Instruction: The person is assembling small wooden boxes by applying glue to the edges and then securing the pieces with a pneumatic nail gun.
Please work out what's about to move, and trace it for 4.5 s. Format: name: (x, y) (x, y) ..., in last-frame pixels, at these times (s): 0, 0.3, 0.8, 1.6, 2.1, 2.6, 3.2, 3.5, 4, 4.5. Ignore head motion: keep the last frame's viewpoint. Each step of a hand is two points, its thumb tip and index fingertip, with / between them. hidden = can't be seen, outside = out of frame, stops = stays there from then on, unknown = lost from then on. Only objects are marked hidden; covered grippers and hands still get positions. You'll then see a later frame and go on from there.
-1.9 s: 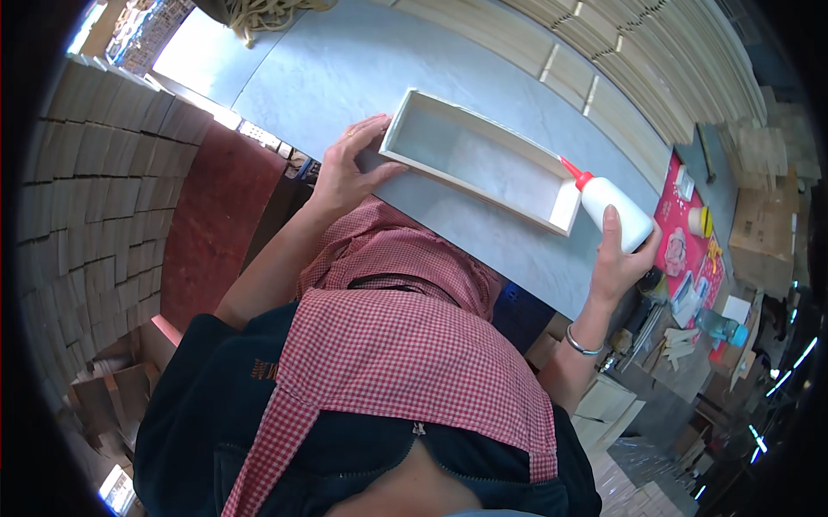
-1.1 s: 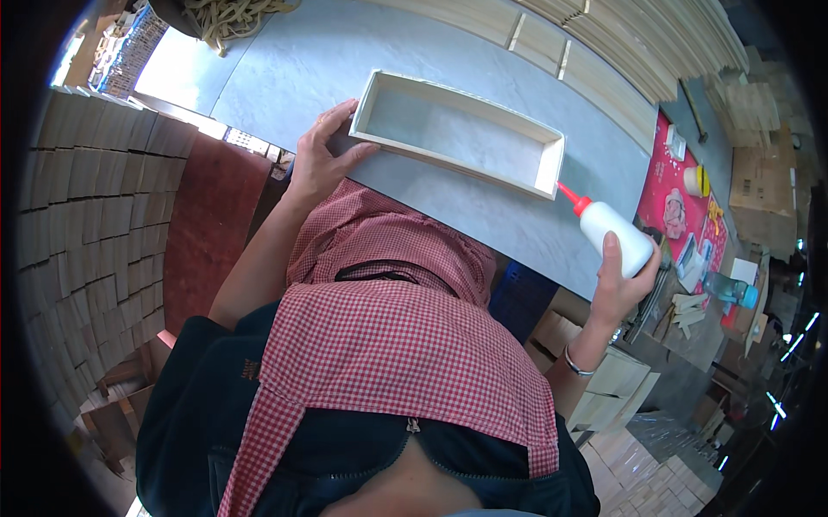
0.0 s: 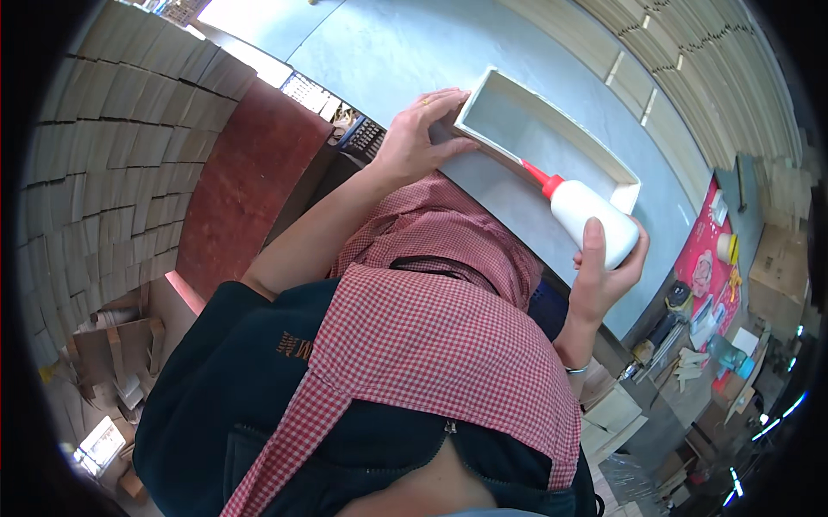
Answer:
rectangular wooden box frame: (549, 142) (542, 147) (535, 146) (497, 135) (499, 125) (507, 128) (539, 148) (514, 152) (528, 169) (522, 167)
white glue bottle with red nozzle: (591, 221) (624, 261) (650, 298) (706, 244) stops
thin wooden panel: hidden hidden hidden hidden hidden hidden (653, 379) (553, 153) (541, 135) (537, 130)
left hand: (466, 144)/(469, 95) (462, 144)/(464, 96) (453, 140)/(450, 93) (412, 127)/(411, 82) (419, 115)/(415, 75) (421, 112)/(420, 74) (453, 136)/(456, 96) (450, 141)/(450, 107) (463, 135)/(457, 115) (460, 136)/(453, 118)
right hand: (591, 221)/(619, 216) (632, 263)/(650, 258) (653, 299)/(663, 301) (710, 248)/(710, 257) (679, 362)/(680, 368) (619, 403)/(603, 420) (661, 368)/(683, 371) (590, 230)/(612, 156) (590, 199)/(592, 130) (588, 193)/(591, 127)

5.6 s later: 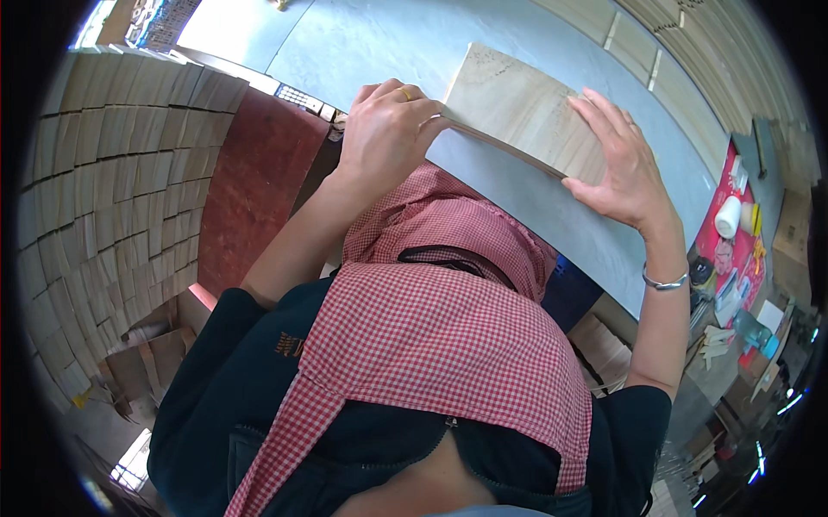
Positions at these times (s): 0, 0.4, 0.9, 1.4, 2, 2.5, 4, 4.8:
thin wooden panel: (524, 112) (549, 127) (558, 129) (557, 129) (552, 127) (552, 127) (557, 130) (544, 128)
yellow pneumatic nail gun: (699, 282) (699, 282) (699, 282) (699, 282) (699, 282) (699, 282) (699, 282) (705, 302)
left hand: (445, 120)/(437, 109) (437, 120)/(431, 110) (420, 117)/(414, 108) (405, 117)/(406, 104) (426, 77)/(422, 66) (425, 76)/(421, 70) (603, 193)/(608, 164) (614, 199)/(626, 162)
right hand: (576, 173)/(577, 105) (620, 166)/(638, 133) (626, 224)/(628, 223) (621, 221)/(622, 219) (638, 160)/(637, 162) (641, 159)/(636, 168) (630, 230)/(637, 224) (688, 311)/(693, 311)

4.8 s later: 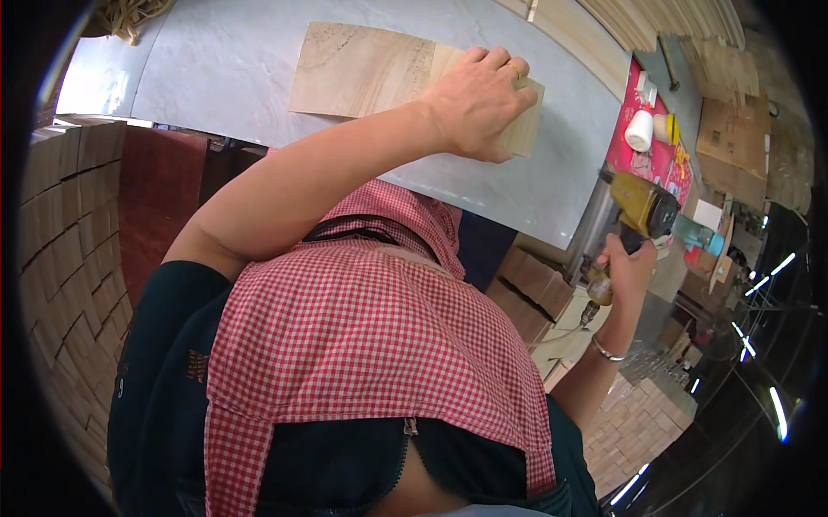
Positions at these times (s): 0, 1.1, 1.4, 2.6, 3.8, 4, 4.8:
thin wooden panel: (414, 85) (417, 86) (417, 87) (415, 86) (457, 83) (451, 82) (449, 74)
yellow pneumatic nail gun: (630, 220) (606, 193) (602, 186) (613, 126) (589, 194) (592, 191) (517, 168)
left hand: (504, 140)/(510, 100) (506, 142)/(514, 105) (505, 144)/(513, 107) (500, 154)/(514, 102) (413, 100)/(434, 56) (400, 101)/(420, 52) (389, 114)/(404, 61)
right hand: (613, 231)/(618, 230) (580, 204)/(589, 207) (579, 191)/(586, 198) (597, 149)/(602, 158) (558, 209)/(569, 206) (561, 207)/(574, 205) (472, 205)/(497, 185)

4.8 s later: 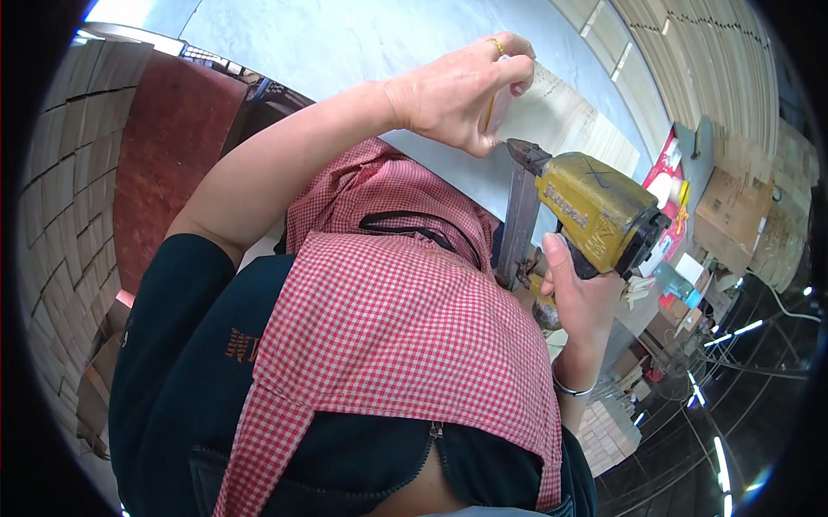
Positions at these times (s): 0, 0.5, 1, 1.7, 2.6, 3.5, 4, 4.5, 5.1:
rectangular wooden box frame: (501, 114) (502, 110) (503, 106) (507, 85) hidden (492, 89) (489, 96) (489, 92) hidden
thin wooden panel: (563, 123) (562, 119) (562, 109) (554, 117) (576, 134) (580, 139) (560, 123) (561, 126) (551, 117)
yellow pneumatic nail gun: (585, 217) (621, 222) (600, 181) (630, 158) (666, 167) (660, 170) (662, 228) (638, 235) (613, 243)
left hand: (480, 128)/(518, 88) (483, 132)/(517, 84) (490, 133)/(525, 72) (505, 119)/(499, 19) (537, 145)/(557, 91) (537, 157)/(567, 120) (472, 88)/(494, 56) (436, 116)/(481, 89) (399, 153)/(435, 110)
right hand: (548, 240)/(566, 226) (576, 240)/(594, 232) (564, 201)/(585, 192) (597, 182)/(617, 176) (648, 181)/(654, 183) (644, 186)/(647, 192) (641, 244)/(652, 241) (609, 198)/(631, 180) (610, 165)/(622, 147)

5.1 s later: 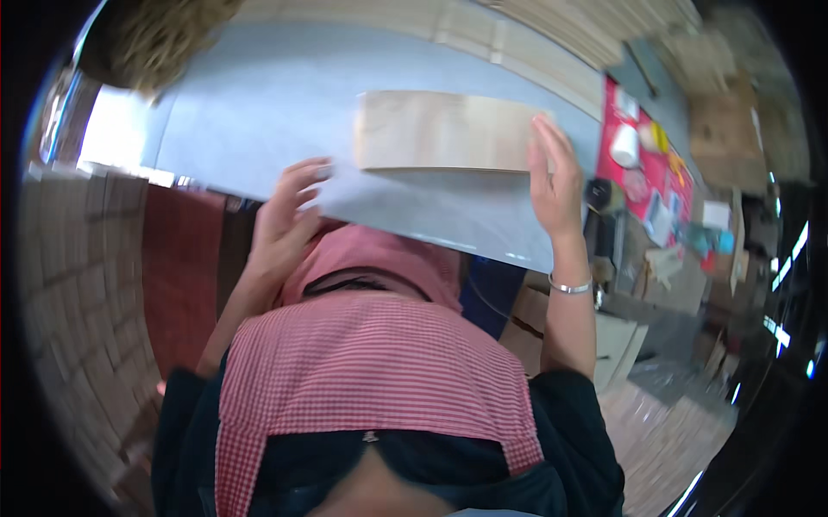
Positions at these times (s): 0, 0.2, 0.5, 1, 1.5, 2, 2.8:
rectangular wooden box frame: hidden hidden hidden (479, 171) (479, 171) (479, 171) (413, 99)
thin wooden panel: (450, 131) (481, 136) (481, 136) (481, 136) (481, 136) (481, 136) (399, 136)
pink rag: (637, 186) (636, 185) (635, 184) (611, 181) (656, 179) (643, 183) (643, 183)
left hand: (319, 213)/(330, 168) (328, 205)/(340, 143) (432, 205)/(466, 149) (578, 241)/(608, 211) (465, 105)/(471, 101) (287, 128)/(291, 131) (271, 73)/(291, 62)
right hand: (538, 147)/(544, 123) (629, 165)/(637, 158) (635, 177)/(637, 179) (603, 190)/(608, 184) (659, 175)/(653, 180) (582, 135)/(590, 133) (546, 185)/(538, 167)

